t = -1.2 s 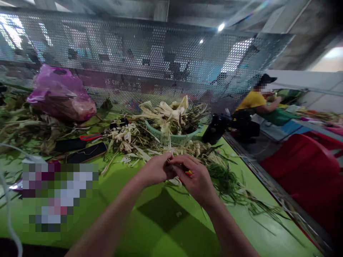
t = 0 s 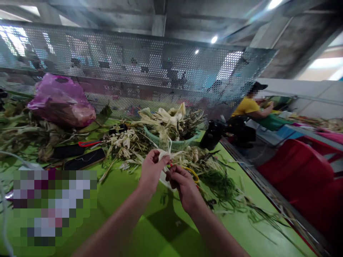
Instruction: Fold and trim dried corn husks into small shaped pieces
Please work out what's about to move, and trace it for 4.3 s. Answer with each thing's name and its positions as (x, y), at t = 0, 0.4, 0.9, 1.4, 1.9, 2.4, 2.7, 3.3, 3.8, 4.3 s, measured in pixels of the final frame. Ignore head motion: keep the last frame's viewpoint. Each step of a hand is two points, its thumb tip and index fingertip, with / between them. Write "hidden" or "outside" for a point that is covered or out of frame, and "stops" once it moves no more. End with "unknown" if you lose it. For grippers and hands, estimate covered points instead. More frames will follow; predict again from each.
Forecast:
red and yellow handled scissors: (177, 167) (172, 168) (177, 178) (178, 175) (181, 177) (181, 177) (177, 172) (183, 181) (183, 179) (178, 177)
pale corn husk strip piece: (167, 159) (153, 151) (169, 164) (169, 161) (175, 163) (175, 163) (180, 175) (176, 164) (179, 166) (172, 160)
left hand: (170, 155)/(165, 155) (157, 146)/(154, 147) (174, 159)/(174, 162) (174, 164)/(173, 162) (181, 169)/(184, 169) (178, 174)/(179, 179) (185, 184)/(191, 188) (179, 165)/(183, 170) (183, 169)/(180, 176) (174, 161)/(173, 167)
right hand: (169, 175)/(171, 176) (170, 180)/(173, 183) (182, 163)/(182, 165) (189, 160)/(191, 162) (182, 164)/(181, 165) (180, 167)/(181, 168) (179, 167)/(180, 169) (184, 162)/(182, 167) (185, 162)/(186, 165) (177, 168)/(179, 170)

